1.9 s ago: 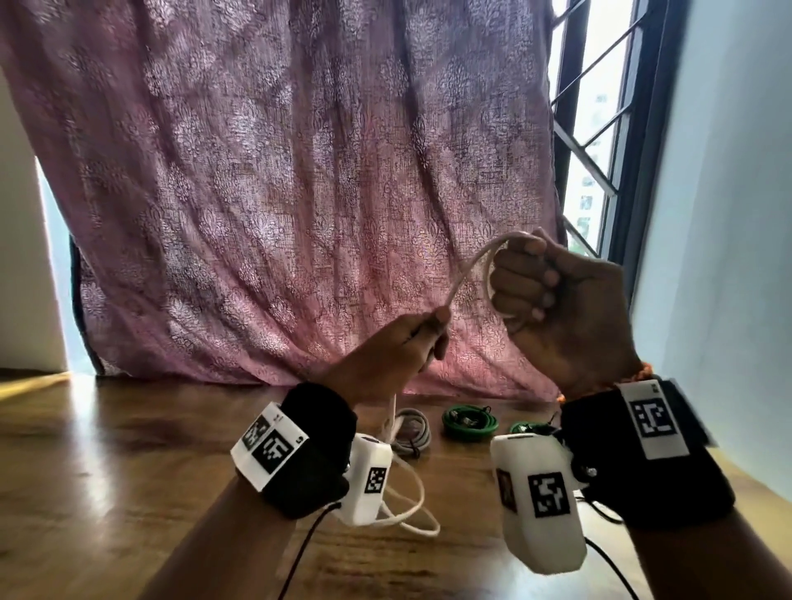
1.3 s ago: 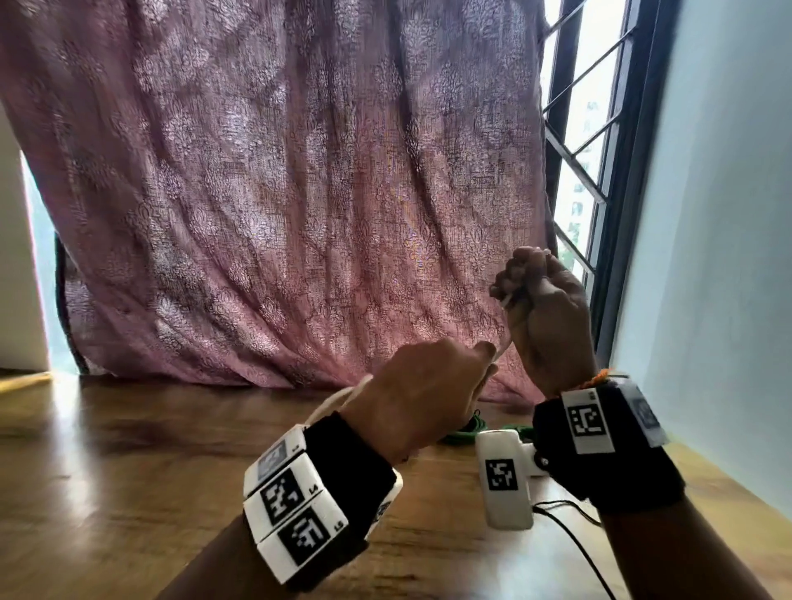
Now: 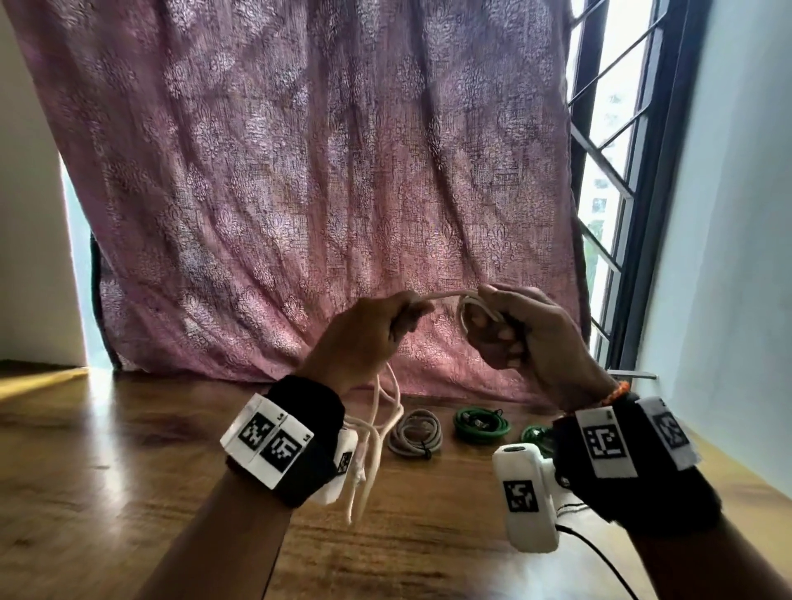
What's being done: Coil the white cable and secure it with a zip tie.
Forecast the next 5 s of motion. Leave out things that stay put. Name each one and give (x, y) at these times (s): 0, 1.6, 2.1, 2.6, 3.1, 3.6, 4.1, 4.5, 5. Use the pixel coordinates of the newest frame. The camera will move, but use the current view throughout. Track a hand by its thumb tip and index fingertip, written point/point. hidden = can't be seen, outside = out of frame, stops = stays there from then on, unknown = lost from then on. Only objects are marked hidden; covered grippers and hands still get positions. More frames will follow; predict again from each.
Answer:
white cable: (460, 297) (453, 289) (402, 287) (375, 319) (463, 316) (490, 300) (532, 306) (531, 331) (543, 360)
left hand: (432, 304)/(417, 320) (437, 295)/(442, 323) unknown
right hand: (480, 288)/(482, 321) (472, 311)/(478, 361) (535, 276)/(543, 330) (479, 288)/(498, 335) (506, 283)/(507, 322) (541, 260)/(536, 296) (594, 263)/(560, 251) (609, 271)/(615, 258) (631, 290)/(641, 281)

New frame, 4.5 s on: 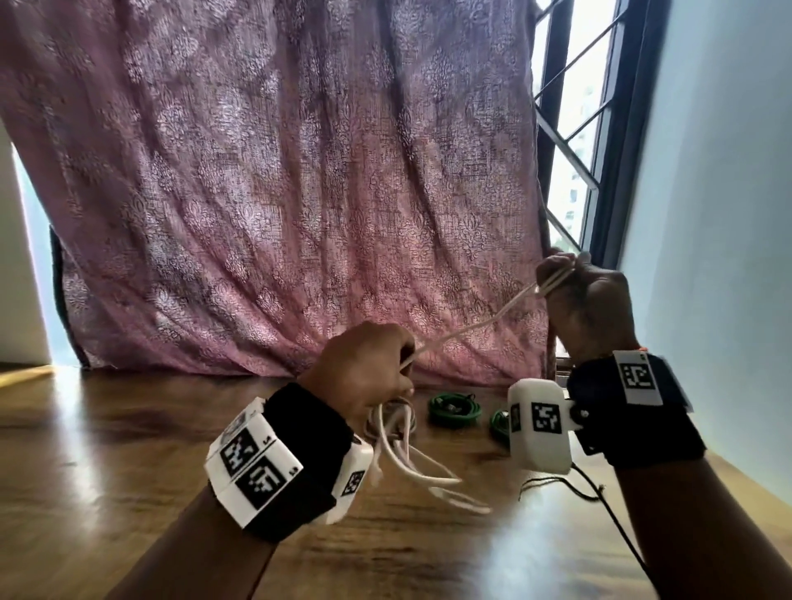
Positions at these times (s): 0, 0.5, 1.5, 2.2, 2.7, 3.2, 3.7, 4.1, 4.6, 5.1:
white cable: (495, 317) (506, 344) (476, 359) (396, 278) (453, 263) (507, 274) (504, 296) (430, 328) (378, 334) (408, 303)
left hand: (416, 385)/(407, 371) (450, 398)/(469, 389) (428, 369)/(464, 369) (352, 236)/(348, 236) (405, 321)/(366, 354) (508, 382)/(469, 378) (487, 346)/(451, 361) (436, 325)/(393, 311) (383, 346)/(354, 342) (396, 317)/(405, 299)
right hand: (568, 258)/(573, 245) (589, 276)/(597, 267) (548, 270)/(525, 269) (434, 296)/(425, 338) (500, 229)/(480, 279) (556, 210)/(513, 202) (519, 226)/(498, 232) (425, 290)/(431, 303) (394, 337)/(432, 366) (478, 275)/(502, 313)

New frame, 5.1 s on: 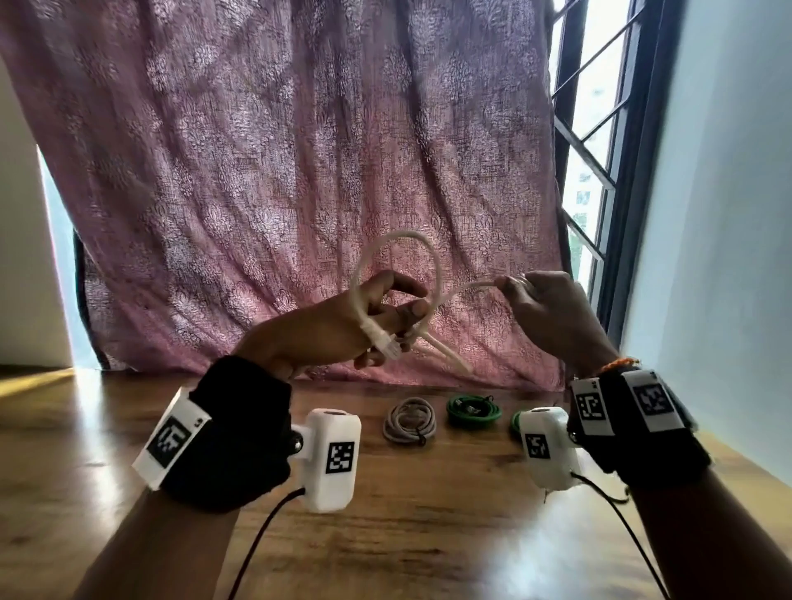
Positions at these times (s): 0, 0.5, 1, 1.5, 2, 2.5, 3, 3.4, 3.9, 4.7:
white cable: (433, 303) (426, 261) (401, 282) (438, 263) (442, 255) (478, 253) (615, 201) (675, 247) (560, 317) (405, 291)
left hand: (426, 317)/(432, 299) (339, 234)/(357, 268) (312, 253)/(304, 258) (390, 312)/(394, 294) (407, 366)/(420, 353) (261, 278)/(264, 267) (341, 292)/(312, 333) (414, 365)/(369, 358) (452, 301)/(411, 294) (252, 152)/(233, 181)
right hand: (501, 275)/(527, 312) (560, 288)/(565, 322) (543, 288)/(546, 323) (542, 245)/(537, 276) (544, 240)/(539, 266) (544, 244)/(560, 270) (718, 166)/(698, 147) (737, 214)/(755, 195) (622, 269)/(618, 274) (451, 294)/(448, 337)

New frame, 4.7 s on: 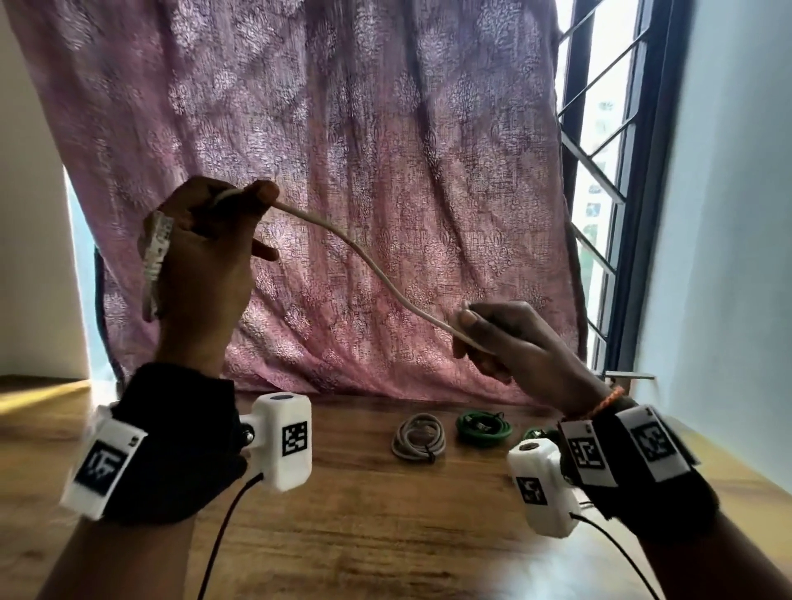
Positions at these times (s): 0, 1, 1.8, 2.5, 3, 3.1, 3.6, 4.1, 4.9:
white cable: (415, 309) (521, 288) (555, 289) (499, 300) (463, 311) (455, 312) (515, 286) (458, 313) (467, 326)
left hand: (267, 176)/(249, 204) (446, 371)/(422, 400) (525, 357)/(458, 385) (491, 279)/(457, 276) (426, 252)/(399, 287) (430, 234)/(414, 281) (511, 386)/(515, 410) (451, 308)/(437, 311) (470, 314)/(477, 309)
right hand: (460, 312)/(457, 354) (581, 214)/(583, 260) (575, 235)/(564, 254) (495, 262)/(471, 293) (471, 271)/(446, 332) (464, 274)/(439, 334) (538, 245)/(486, 279) (454, 297)/(454, 320) (481, 266)/(481, 321)

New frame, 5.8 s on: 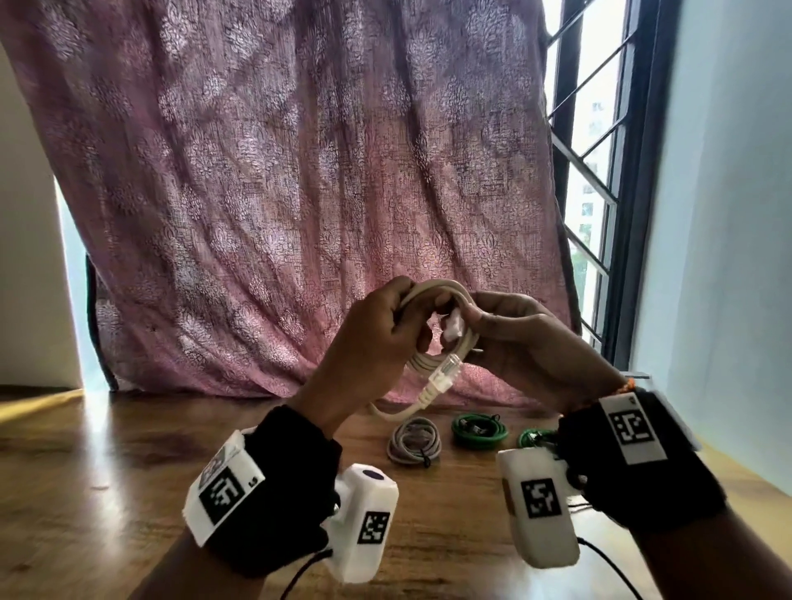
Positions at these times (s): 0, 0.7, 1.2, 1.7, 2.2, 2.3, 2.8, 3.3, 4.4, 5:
white cable: (439, 329) (438, 358) (431, 364) (421, 349) (445, 304) (455, 301) (435, 327) (429, 324) (495, 325) (471, 336)
left hand: (439, 291)/(431, 319) (439, 316)/(441, 343) (448, 322)/(442, 352) (438, 304)/(424, 327) (404, 269)/(427, 287) (413, 276)/(437, 290) (408, 309)/(414, 294) (394, 307)/(409, 306) (363, 342)/(363, 358) (454, 324)/(461, 308)
right hand: (463, 312)/(435, 310) (458, 334)/(434, 312) (446, 312)/(413, 347) (449, 302)/(431, 316) (481, 267)/(459, 277) (488, 264)/(461, 266) (450, 296)/(413, 303) (447, 295)/(409, 296) (521, 286)/(499, 306) (479, 292)/(458, 320)

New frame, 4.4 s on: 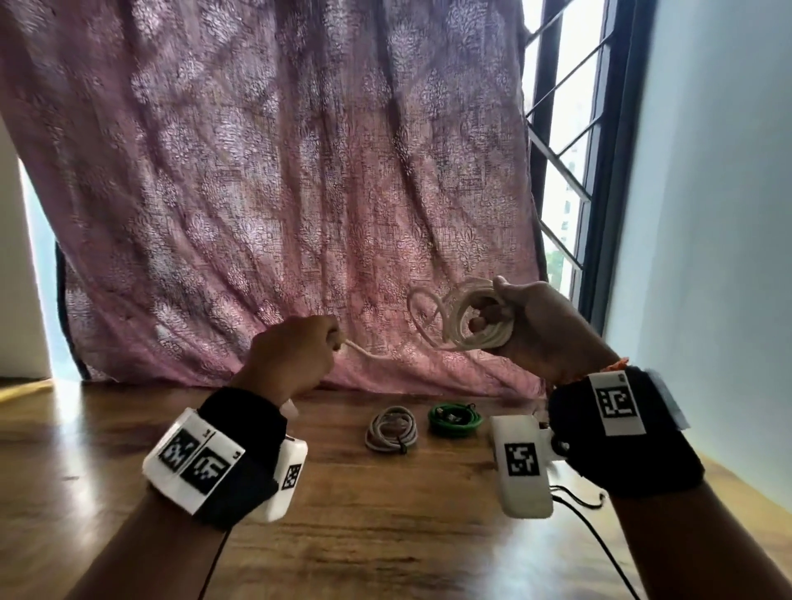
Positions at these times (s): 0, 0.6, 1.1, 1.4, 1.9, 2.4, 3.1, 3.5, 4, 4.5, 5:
white cable: (468, 315) (442, 325) (442, 322) (430, 315) (427, 312) (454, 304) (544, 288) (467, 309) (443, 295) (453, 291) (469, 308)
left hand: (340, 332)/(340, 347) (427, 314)/(434, 299) (387, 341)/(391, 347) (383, 309)/(374, 328) (371, 273)/(363, 284) (410, 295)/(403, 289) (164, 307)/(156, 308) (256, 313)/(295, 256) (429, 347)/(425, 354) (440, 347)/(447, 331) (418, 321)/(416, 321)
right hand: (493, 278)/(472, 296) (451, 283)/(430, 309) (455, 274)/(437, 311) (452, 270)/(426, 301) (446, 271)/(418, 302) (476, 273)/(445, 279) (574, 262)/(570, 269) (468, 270)/(467, 294) (470, 247)/(448, 265) (472, 257)/(474, 263) (474, 309)/(469, 313)

